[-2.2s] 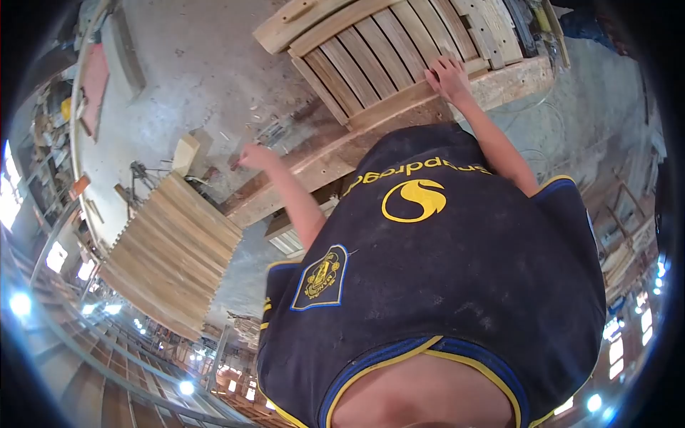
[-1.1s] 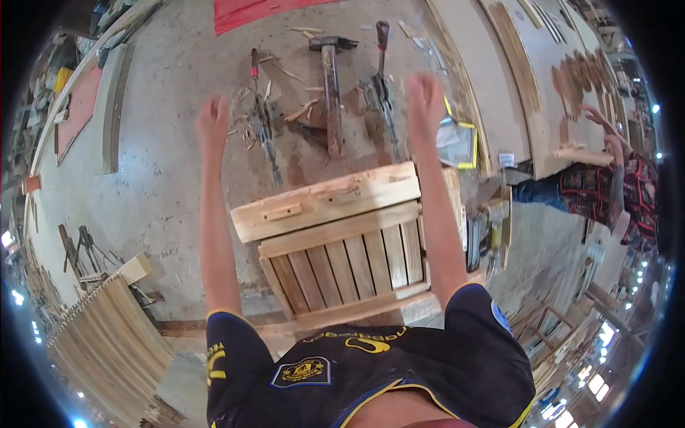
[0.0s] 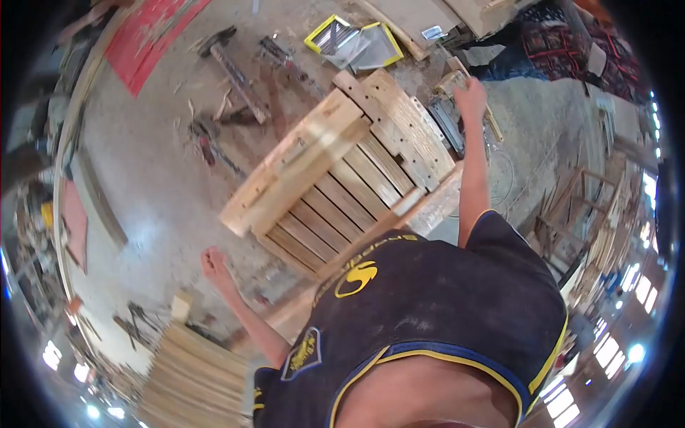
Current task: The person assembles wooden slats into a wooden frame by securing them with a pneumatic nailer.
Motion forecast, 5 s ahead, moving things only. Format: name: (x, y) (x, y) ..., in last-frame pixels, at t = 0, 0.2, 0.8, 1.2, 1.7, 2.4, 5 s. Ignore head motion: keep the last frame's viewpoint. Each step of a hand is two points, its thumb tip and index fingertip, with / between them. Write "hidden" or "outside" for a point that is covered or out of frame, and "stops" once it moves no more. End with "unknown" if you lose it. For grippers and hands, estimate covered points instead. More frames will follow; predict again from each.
pneumatic nailer: (452, 109) (452, 109) (454, 116) (396, 146) (387, 150) (339, 187) (364, 272)
left hand: (215, 247)/(221, 248) (257, 276)/(254, 276) (246, 276)/(248, 275) (244, 280)/(249, 276) (243, 281)/(247, 277) (242, 282)/(245, 278) (239, 290)/(243, 284)
right hand: (447, 87)/(454, 83) (457, 107)/(461, 105) (451, 119)/(453, 120) (389, 147)/(392, 149) (378, 157)/(381, 156) (335, 197)/(341, 196) (383, 276)/(371, 259)

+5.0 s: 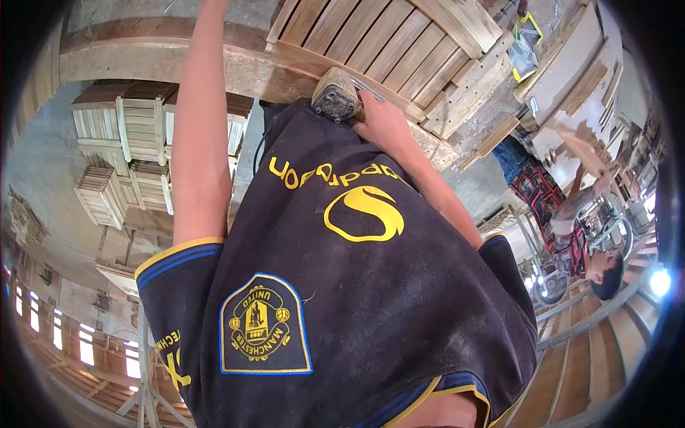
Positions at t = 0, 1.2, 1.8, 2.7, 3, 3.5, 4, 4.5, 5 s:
pneumatic nailer: (342, 98) (404, 126) (399, 126) (436, 147) (492, 155) (488, 133) stops
dark-handled toggle clamp: hidden hidden hidden hidden hidden (531, 1) (566, 9) outside outside
right hand: (354, 124)/(364, 99) (403, 147)/(413, 125) (406, 148)/(416, 129) (431, 166)/(443, 149) (493, 147)/(490, 149) (517, 55)/(508, 53) unknown

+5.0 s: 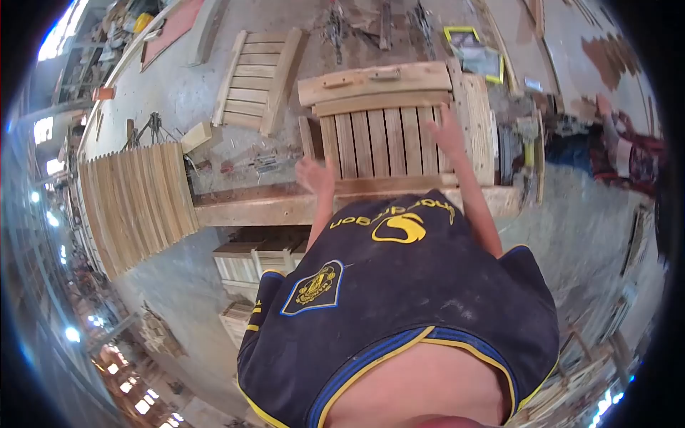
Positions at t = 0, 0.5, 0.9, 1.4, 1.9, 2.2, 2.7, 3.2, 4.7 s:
slatted wooden panel: (383, 142) (382, 144) (273, 129) (89, 285) (95, 269) (91, 257) (92, 259) (85, 260) hidden
slatted wooden panel: (257, 81) (257, 81) (257, 81) (257, 81) (257, 81) (257, 81) (257, 81) (257, 81) (327, 131)
left hand: (328, 159)/(307, 156) (343, 146)/(341, 151) (206, 199)/(215, 193) (95, 297)/(94, 295) (106, 286)/(103, 283) (107, 268)/(103, 277) (106, 270)/(101, 277) (113, 293)/(107, 288) (250, 164)/(263, 165)
right hand: (427, 122)/(444, 106) (459, 172)/(469, 165) (382, 134)/(378, 143) (67, 191)/(81, 181) (69, 173)/(76, 165) (68, 157)/(78, 159) (69, 148)/(77, 147) (243, 170)/(251, 172) (360, 165)/(361, 160)

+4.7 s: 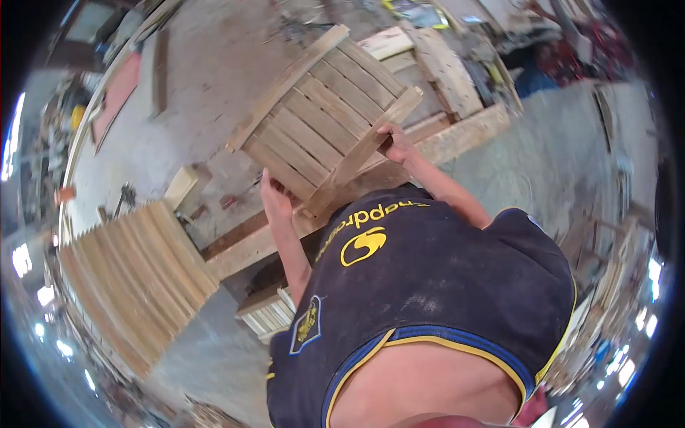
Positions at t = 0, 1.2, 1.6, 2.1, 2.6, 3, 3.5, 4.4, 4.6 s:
slatted wooden panel: (321, 120) (377, 113) stops
red-handled toggle clamp: (246, 193) (246, 193) (246, 193) (276, 169) (304, 152) hidden hidden (302, 153) (297, 152)
left hand: (264, 170)/(276, 169) (327, 145)/(317, 142) (293, 152)/(289, 151) (207, 199)/(227, 183) (295, 143)/(293, 150) (267, 23)/(260, 29) (272, 4)/(284, 13) (291, 146)/(290, 155) (290, 143)/(288, 151)
right hand: (377, 126)/(374, 123) (407, 127)/(409, 123) (406, 128)/(409, 128) (408, 129)/(410, 124) (408, 126)/(410, 123) outside outside (488, 67)/(489, 68) (478, 60)/(480, 65)

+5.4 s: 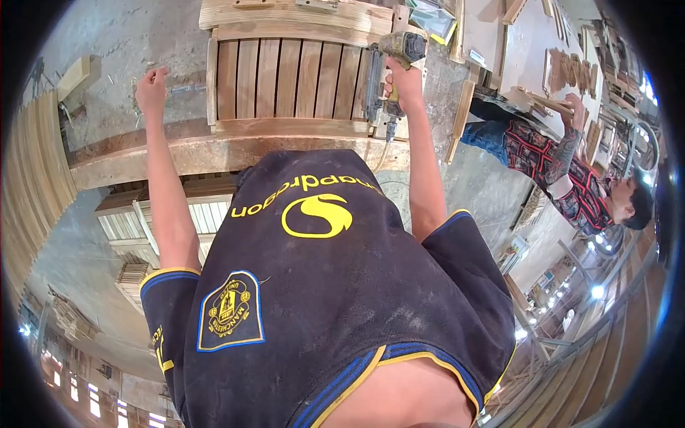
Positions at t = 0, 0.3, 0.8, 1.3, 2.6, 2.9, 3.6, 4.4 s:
pneumatic nailer: (393, 70) (374, 61) (325, 43) (283, 38) hidden hidden (322, 144) (370, 145)
right hand: (387, 60)/(388, 66) (368, 54)/(371, 60) (318, 42)/(325, 48) (276, 42)/(285, 45) unknown

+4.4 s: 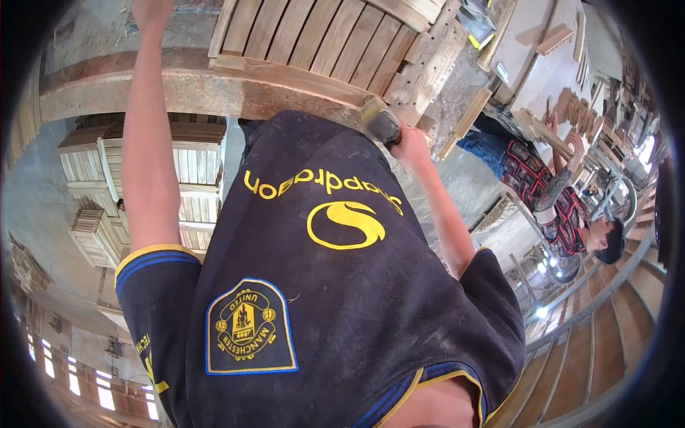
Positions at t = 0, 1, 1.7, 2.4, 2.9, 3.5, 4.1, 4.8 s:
slatted wooden panel: (316, 37) (316, 37) (316, 37) (318, 25) (323, 28) outside hidden hidden
pneumatic nailer: (382, 122) (468, 106) (457, 104) (457, 104) (457, 104) hidden hidden hidden
red-handled toggle clamp: hidden (172, 8) (132, 18) stops
right hand: (387, 143)/(390, 120) (470, 103)/(470, 106) outside outside (385, 72)/(386, 66) (344, 1)/(327, 7) unknown

